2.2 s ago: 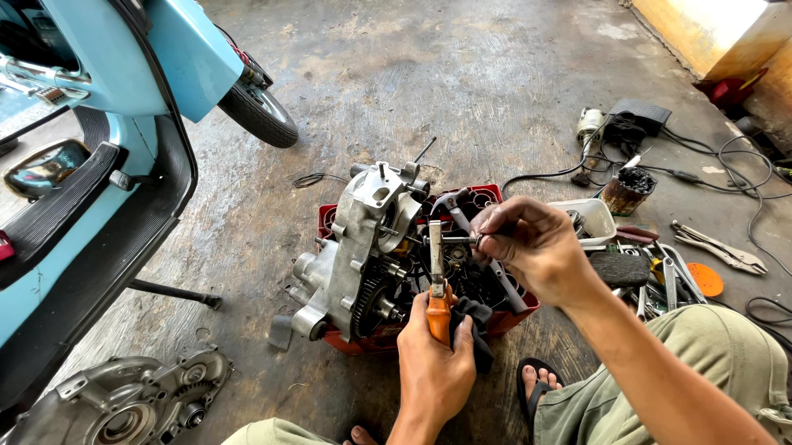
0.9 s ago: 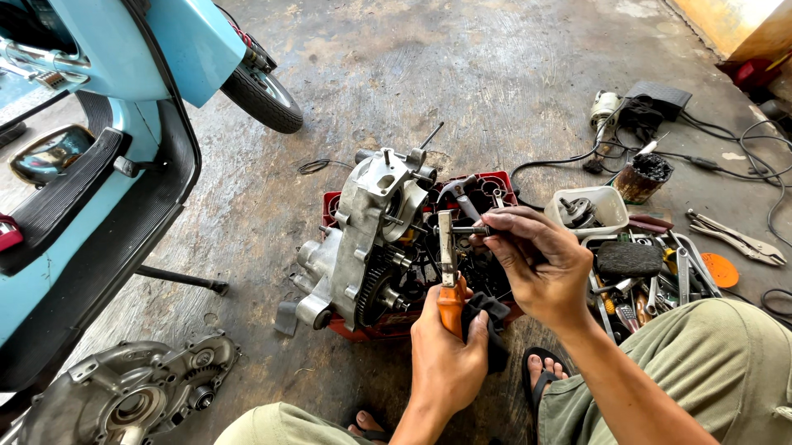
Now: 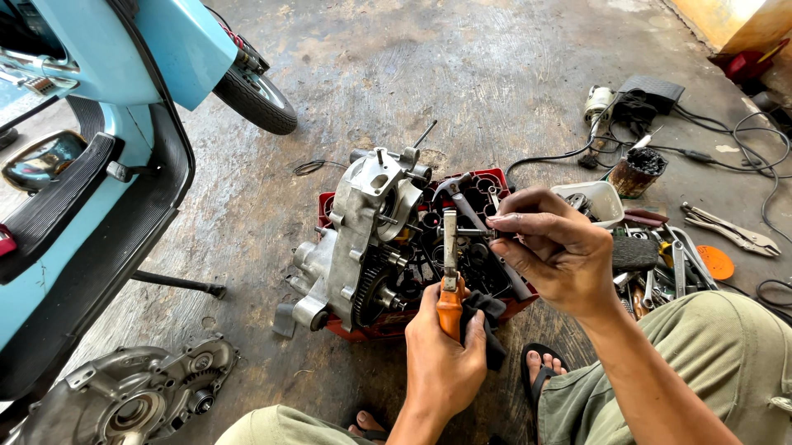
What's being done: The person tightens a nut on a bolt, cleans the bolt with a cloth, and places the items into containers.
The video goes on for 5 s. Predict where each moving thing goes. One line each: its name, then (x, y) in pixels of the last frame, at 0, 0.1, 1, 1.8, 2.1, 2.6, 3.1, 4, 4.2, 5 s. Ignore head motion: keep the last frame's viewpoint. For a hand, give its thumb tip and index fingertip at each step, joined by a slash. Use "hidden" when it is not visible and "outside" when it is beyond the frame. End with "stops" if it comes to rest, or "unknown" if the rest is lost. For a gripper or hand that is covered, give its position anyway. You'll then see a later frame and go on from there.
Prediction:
orange-handled pliers: (450, 283) (452, 284) (454, 290) (455, 287) (454, 288) (429, 282) (383, 287) (436, 286) (436, 285) (449, 290)
long steel bolt: (469, 232) (471, 233) (488, 238) (475, 235) (474, 235) (443, 229) (394, 235) (456, 235) (454, 235) (463, 239)
black cloth: (486, 321) (488, 322) (476, 332) (495, 325) (489, 321) (469, 319) (432, 328) (479, 336) (480, 337) (496, 339)
left hand: (477, 316)/(465, 294) (476, 316)/(466, 296) (460, 321)/(443, 285) (483, 318)/(471, 293) (477, 315)/(460, 294) (459, 312)/(445, 290) (421, 316)/(405, 295) (468, 323)/(458, 302) (469, 325)/(459, 298) (482, 330)/(473, 310)
right hand: (495, 244)/(496, 222) (493, 247)/(496, 225) (507, 250)/(507, 226) (501, 248)/(510, 237) (496, 249)/(508, 238) (503, 240)/(511, 230) (468, 241)/(467, 239) (487, 251)/(484, 227) stops

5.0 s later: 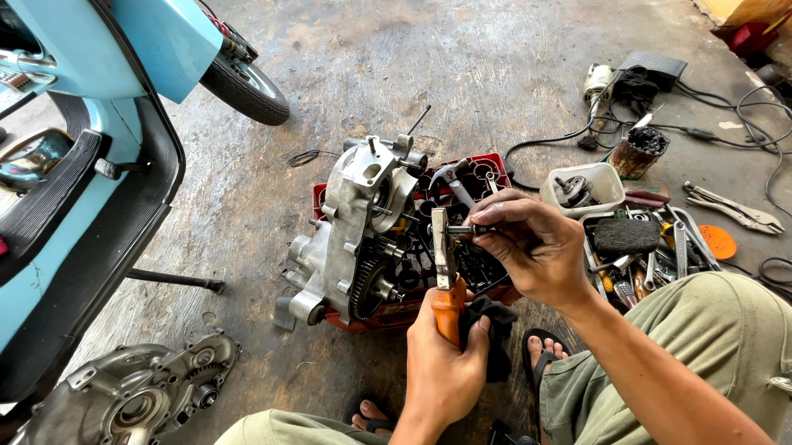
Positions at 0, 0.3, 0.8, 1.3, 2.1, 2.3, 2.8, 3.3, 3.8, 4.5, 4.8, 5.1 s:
orange-handled pliers: (445, 282) (441, 282) (417, 277) (407, 286) (445, 295) (445, 294) (449, 295) (456, 295) stops
long steel bolt: (459, 230) (457, 226) (431, 227) (421, 239) (464, 246) (464, 245) (468, 245) (476, 247) (473, 243) (478, 243) stops
black cloth: (495, 331) (482, 324) (456, 317) (447, 322) (479, 325) (479, 325) (482, 325) (488, 326) stops
left hand: (480, 322)/(471, 302) (474, 316)/(459, 292) (447, 309)/(435, 289) (438, 317)/(425, 296) (469, 322)/(451, 300) (469, 322)/(451, 299) (472, 322)/(452, 299) (476, 323)/(459, 302) stops
right hand: (477, 240)/(479, 222) (494, 231)/(494, 208) (500, 231)/(493, 222) (486, 225)/(481, 223) (496, 255)/(495, 236) (495, 256)/(494, 233) (496, 235)/(498, 253) (502, 234)/(507, 264) (499, 244)/(500, 255) (507, 237)/(507, 266) (501, 234)/(502, 265) (510, 226)/(504, 260)

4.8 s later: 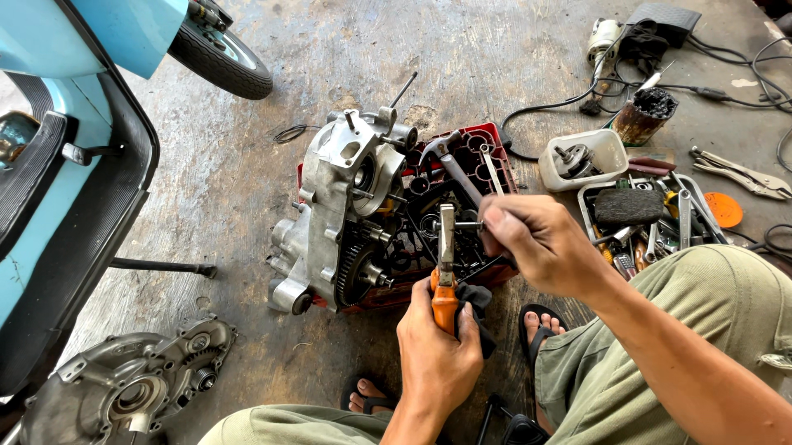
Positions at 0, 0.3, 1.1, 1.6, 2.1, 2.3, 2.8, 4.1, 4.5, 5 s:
orange-handled pliers: (445, 278) (448, 278) (448, 278) (447, 276) (450, 275) (451, 276) (452, 279) (450, 272) (427, 262) (376, 219)
long steel bolt: (467, 225) (469, 225) (468, 224) (467, 223) (469, 223) (470, 224) (474, 226) (468, 220) (436, 210) (369, 128)
small metal nut: (484, 225) (490, 225) (485, 224) (488, 223) (486, 223) (486, 224) (495, 226) (483, 222) (454, 209) (392, 124)
black cloth: (478, 313) (480, 312) (481, 314) (481, 312) (483, 313) (482, 313) (481, 310) (483, 307) (474, 305) (467, 267)
left hand: (466, 308)/(449, 285) (468, 309)/(450, 285) (471, 311)/(453, 286) (469, 309)/(451, 288) (472, 309)/(454, 284) (472, 310)/(454, 285) (469, 307)/(450, 283) (470, 306)/(451, 280) (463, 296)/(449, 280) (451, 251)/(427, 217)
right hand: (488, 218)/(491, 251) (498, 209)/(493, 245) (498, 223)/(487, 235) (501, 227)/(494, 226) (490, 220)/(501, 245) (495, 218)/(495, 246) (505, 206)/(482, 237) (487, 212)/(503, 249) (498, 235)/(480, 244) (469, 300)/(452, 299)

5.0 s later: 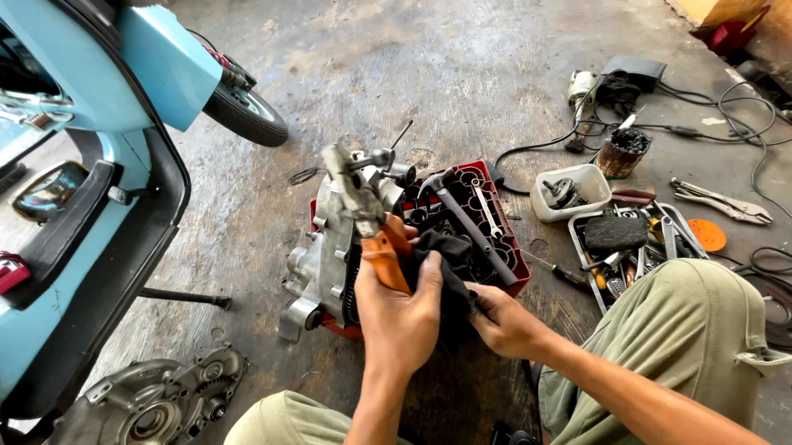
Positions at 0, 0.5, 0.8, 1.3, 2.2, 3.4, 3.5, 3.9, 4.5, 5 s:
orange-handled pliers: (372, 231) (331, 270) (264, 281) (253, 295) (265, 284) (374, 261) (392, 255) (433, 240) (447, 217) (408, 240)
long steel bolt: (366, 162) (324, 210) (236, 227) (228, 243) (247, 231) (389, 210) (404, 207) (458, 197) (481, 131) (590, 179)
small metal nut: (384, 158) (300, 197) (250, 220) (243, 236) (261, 223) (404, 208) hidden hidden hidden hidden
black cloth: (450, 274) (496, 265) (393, 86) (330, 173) (342, 169) stops
left hand: (433, 255)/(414, 230) (402, 288)/(377, 270) (327, 285)/(329, 282) (311, 299)/(304, 290) (321, 292)/(316, 284) (388, 287)/(377, 266) (401, 289)/(391, 261) (435, 279)/(406, 230) (455, 252)/(446, 217) (424, 267)/(422, 250)
right hand: (458, 309)/(444, 309) (506, 186)/(496, 178) (365, 74)/(390, 4) (332, 181)/(335, 179) (358, 175)/(342, 167) (403, 186)/(395, 185) (413, 217)/(416, 229) (467, 203)/(465, 223) (494, 142)/(493, 167) (583, 174)/(592, 186)

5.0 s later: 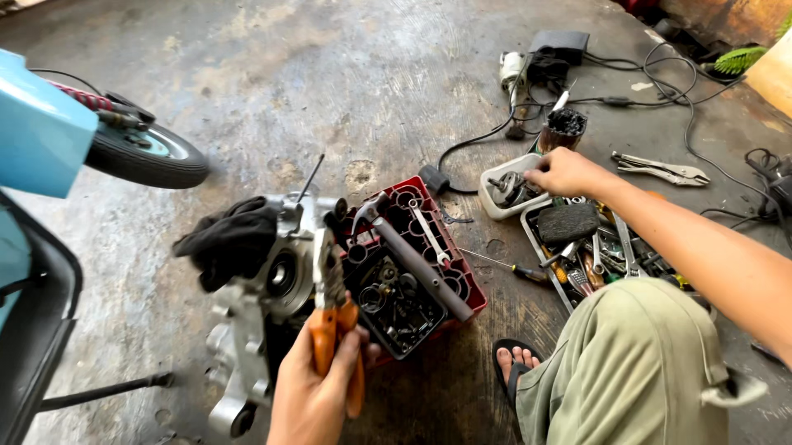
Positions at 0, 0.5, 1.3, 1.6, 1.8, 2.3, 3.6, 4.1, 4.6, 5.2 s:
orange-handled pliers: (330, 304) (313, 327) (316, 354) (323, 347) (321, 343) (320, 340) (324, 349) stops
left hand: (353, 336)/(351, 310) (338, 344)/(329, 315) (334, 379)/(338, 368) (337, 371)/(340, 357) (336, 367)/(336, 351) (332, 366)/(329, 346) (331, 374)/(325, 346) stops
right hand: (522, 173)/(533, 183) (533, 151)/(559, 185) (398, 266)/(386, 259) (404, 276)/(396, 268) (411, 276)/(402, 271) (415, 297)/(402, 270) (393, 278)/(389, 266) (393, 319)/(375, 306) (391, 296)/(372, 297) (380, 307)/(363, 302)

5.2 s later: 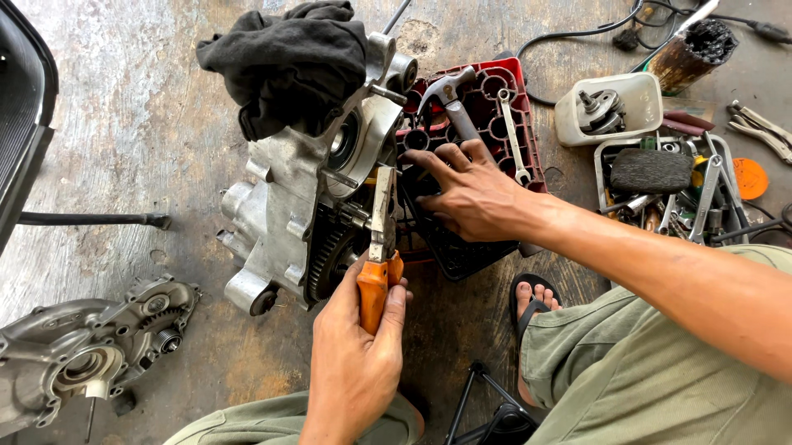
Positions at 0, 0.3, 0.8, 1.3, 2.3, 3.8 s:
orange-handled pliers: (377, 255) (375, 252) (374, 251) (382, 239) (395, 241) (419, 303)
black cloth: (287, 66) (287, 66) (287, 66) (287, 66) (287, 66) outside
long steel bolt: hidden hidden (470, 197) (496, 185) (474, 201) (533, 105)
left hand: (399, 290)/(387, 254) (396, 290)/(382, 254) (393, 293)/(387, 262) (399, 283)/(379, 251) (410, 273)/(395, 266) outside
right hand: (442, 218)/(422, 208) (436, 228)/(430, 217) (477, 181)/(462, 164) (501, 172)/(498, 158) (472, 188)/(465, 171) (569, 73)/(554, 63)

